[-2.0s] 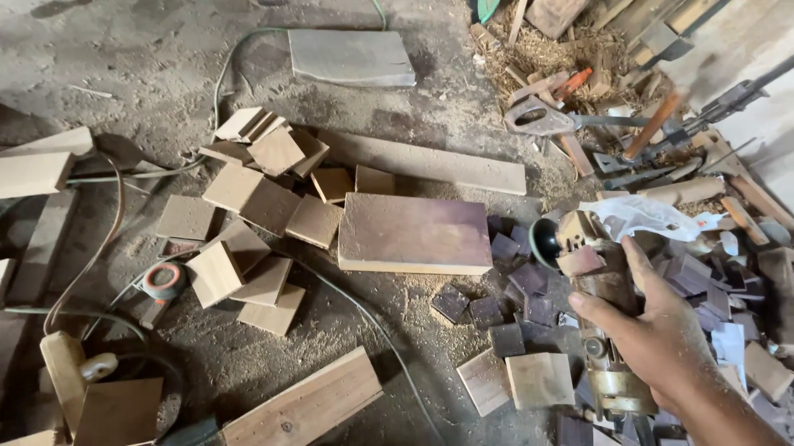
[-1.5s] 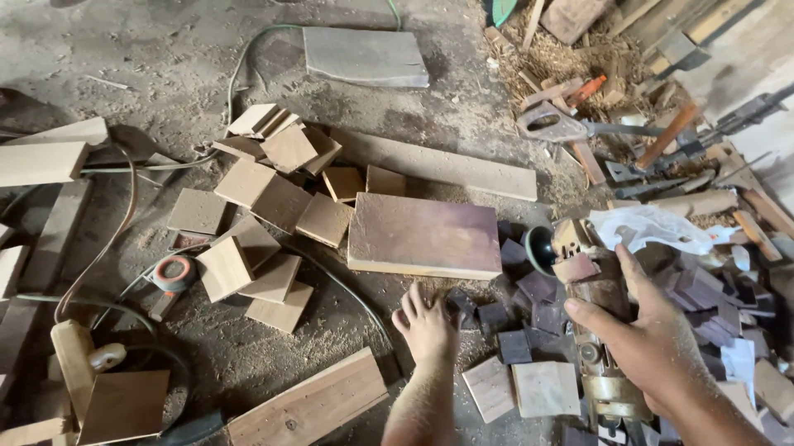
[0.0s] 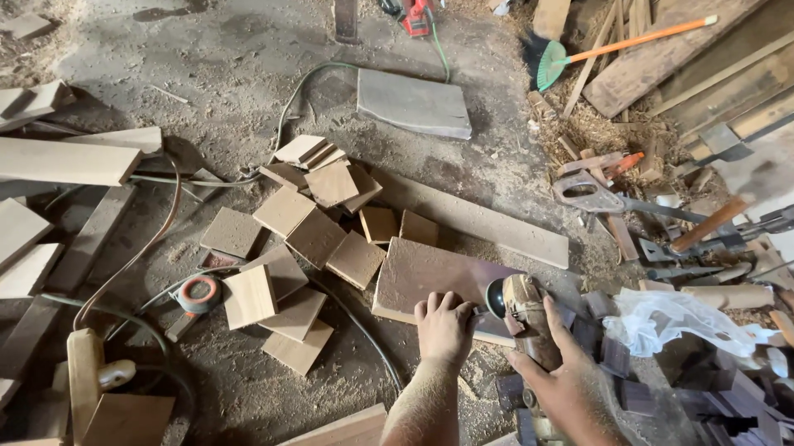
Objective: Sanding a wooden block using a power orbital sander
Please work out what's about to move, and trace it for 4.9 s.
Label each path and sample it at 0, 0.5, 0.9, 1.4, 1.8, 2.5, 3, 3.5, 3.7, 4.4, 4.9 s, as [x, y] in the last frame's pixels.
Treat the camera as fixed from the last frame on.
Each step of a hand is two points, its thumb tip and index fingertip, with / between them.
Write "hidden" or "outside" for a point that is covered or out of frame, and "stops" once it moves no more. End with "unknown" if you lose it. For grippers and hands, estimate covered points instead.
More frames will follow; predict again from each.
handheld power sander: [533, 337] [540, 337] [528, 336] [529, 335] [527, 334] [561, 332] [577, 334] [556, 335] [546, 332] [560, 332] [571, 338]
small dark purple wooden block: [475, 311] [481, 312] [479, 311] [483, 310] [482, 309] [494, 310] [498, 311] [499, 307] [496, 307] [503, 303] [504, 306]
left hand: [485, 315]/[474, 310] [482, 315]/[472, 313] [481, 316]/[471, 314] [482, 316]/[473, 313] [481, 314]/[471, 313] [483, 315]/[475, 310] [491, 316]/[494, 307] [497, 314]/[486, 309] [497, 313]/[486, 311] [494, 310]/[487, 310] [493, 312]/[504, 298]
right hand: [513, 361]/[552, 299] [518, 360]/[557, 301] [509, 360]/[544, 297] [511, 363]/[544, 300] [505, 356]/[545, 296] [539, 350]/[581, 293] [554, 359]/[598, 300] [535, 359]/[572, 302] [525, 358]/[567, 299] [540, 351]/[583, 296] [548, 357]/[597, 300]

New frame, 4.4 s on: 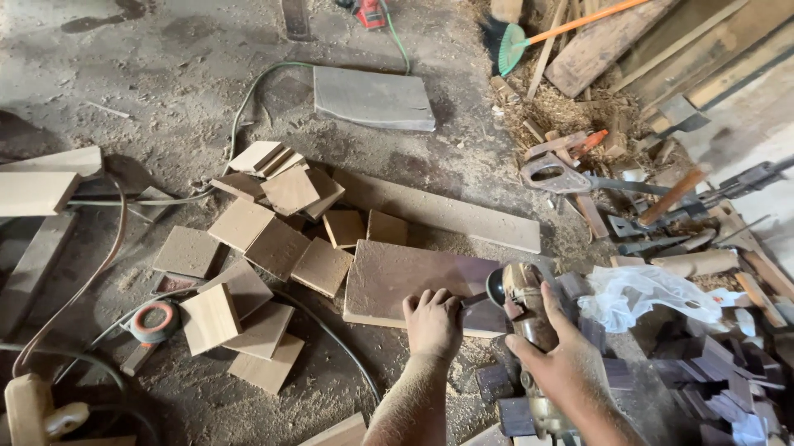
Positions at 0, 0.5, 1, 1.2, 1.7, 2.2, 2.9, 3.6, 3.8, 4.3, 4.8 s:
handheld power sander: [531, 322] [542, 326] [528, 324] [516, 323] [515, 325] [510, 325] [560, 319] [532, 324] [522, 323] [527, 324] [542, 328]
left hand: [467, 305]/[460, 305] [466, 307]/[476, 292] [471, 306]/[460, 304] [470, 306]/[461, 305] [469, 307]/[463, 306] [468, 307]/[462, 305] [467, 307]/[462, 303] [474, 306]/[463, 304] [474, 305]/[463, 303] [470, 305]/[463, 305] [463, 302]/[446, 282]
right hand: [513, 343]/[551, 283] [521, 349]/[565, 286] [508, 349]/[542, 288] [498, 352]/[531, 288] [497, 350]/[531, 287] [495, 351]/[524, 290] [534, 341]/[581, 280] [515, 348]/[548, 289] [503, 349]/[541, 288] [507, 350]/[544, 287] [523, 347]/[562, 294]

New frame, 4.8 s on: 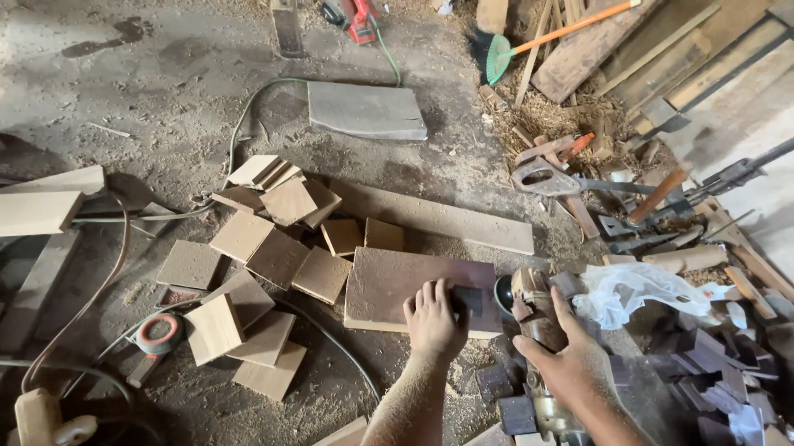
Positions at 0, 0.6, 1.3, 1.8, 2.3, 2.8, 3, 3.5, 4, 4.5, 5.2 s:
handheld power sander: [540, 326] [522, 323] [513, 319] [500, 316] [503, 315] [495, 317] [502, 316] [507, 316] [552, 313] [547, 319] [520, 320]
left hand: [462, 304]/[445, 285] [486, 347]/[469, 308] [490, 354]/[470, 308] [490, 356]/[476, 318] [489, 355]/[476, 319] [487, 354]/[478, 317] [487, 354]/[477, 318] [485, 357]/[473, 316] [471, 316]/[463, 296] [470, 318]/[459, 301] [499, 361]/[479, 316]
right hand: [521, 345]/[557, 291] [502, 337]/[545, 289] [496, 335]/[532, 286] [485, 333]/[517, 281] [488, 331]/[516, 278] [479, 328]/[512, 276] [485, 330]/[517, 278] [491, 330]/[522, 278] [532, 333]/[571, 284] [527, 339]/[566, 286] [504, 339]/[539, 288]

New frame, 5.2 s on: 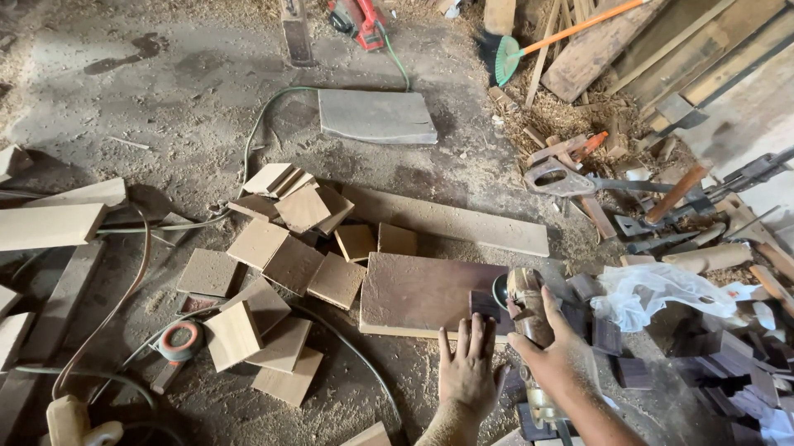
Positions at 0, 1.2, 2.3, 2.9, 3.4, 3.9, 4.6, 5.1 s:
handheld power sander: [531, 322] [508, 323] [552, 319] [568, 319] [547, 325] [523, 325] [507, 328] [510, 327]
left hand: [510, 364]/[489, 319] [502, 368]/[491, 323] [502, 357]/[491, 315] [485, 303]/[489, 292] [482, 329]/[484, 310] [504, 372]/[487, 325] [501, 374]/[486, 329] [499, 376]/[484, 329]
right hand: [515, 342]/[550, 290] [491, 337]/[523, 285] [530, 332]/[570, 285] [548, 340]/[585, 288] [529, 345]/[567, 291] [511, 345]/[537, 291] [493, 346]/[520, 289] [496, 347]/[520, 290]

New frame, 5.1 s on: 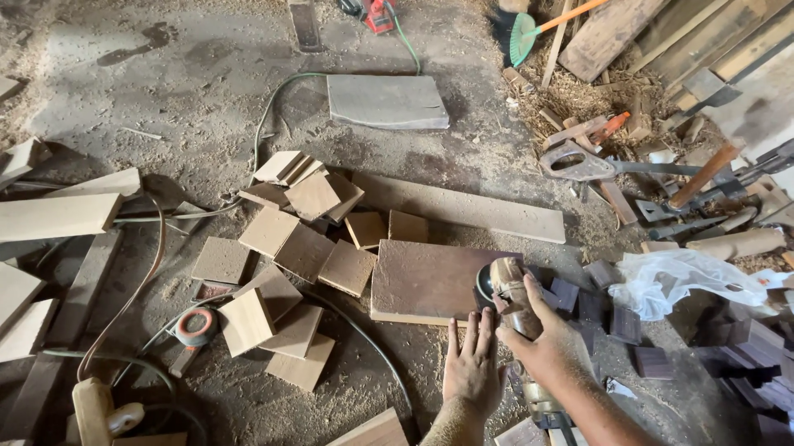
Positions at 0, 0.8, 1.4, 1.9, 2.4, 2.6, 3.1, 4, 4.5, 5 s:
handheld power sander: [520, 315] [519, 315] [569, 311] [570, 312] [552, 315] [545, 315] [532, 319] [521, 315] [515, 315] [563, 315]
left hand: [509, 364]/[493, 316] [506, 367]/[491, 318] [481, 323]/[484, 293] [481, 308]/[474, 286] [510, 341]/[485, 300] [509, 354]/[491, 310] [511, 356]/[492, 309] [509, 356]/[493, 314] [509, 358]/[495, 318] [509, 353]/[496, 309]
right hand: [505, 334]/[531, 276] [503, 335]/[529, 278] [546, 331]/[587, 277] [549, 336]/[589, 281] [530, 331]/[573, 278] [528, 335]/[561, 279] [513, 336]/[549, 283] [503, 334]/[532, 277] [500, 332]/[530, 276] [539, 330]/[584, 278]

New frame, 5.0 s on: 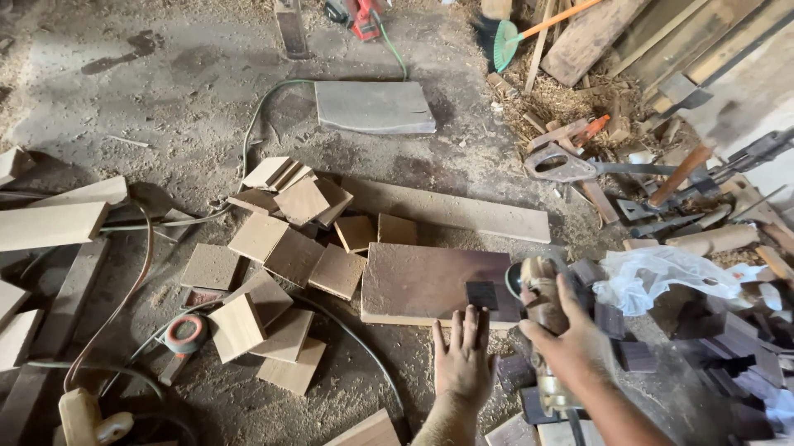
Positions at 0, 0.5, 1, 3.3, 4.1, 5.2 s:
handheld power sander: [547, 313] [611, 330] [649, 337] [695, 341] [555, 322] [505, 305]
small dark purple wooden block: [481, 295] [483, 295] [530, 235] [579, 191] [462, 270] [464, 281]
left hand: [496, 353]/[483, 309] [493, 306]/[472, 281] [530, 250]/[524, 235] [591, 193]/[585, 144] [468, 272]/[465, 270] [470, 283]/[462, 279]
right hand: [525, 329]/[566, 277] [587, 356]/[634, 291] [633, 361]/[680, 317] [688, 363]/[713, 317] [534, 353]/[582, 288] [486, 333]/[519, 267]

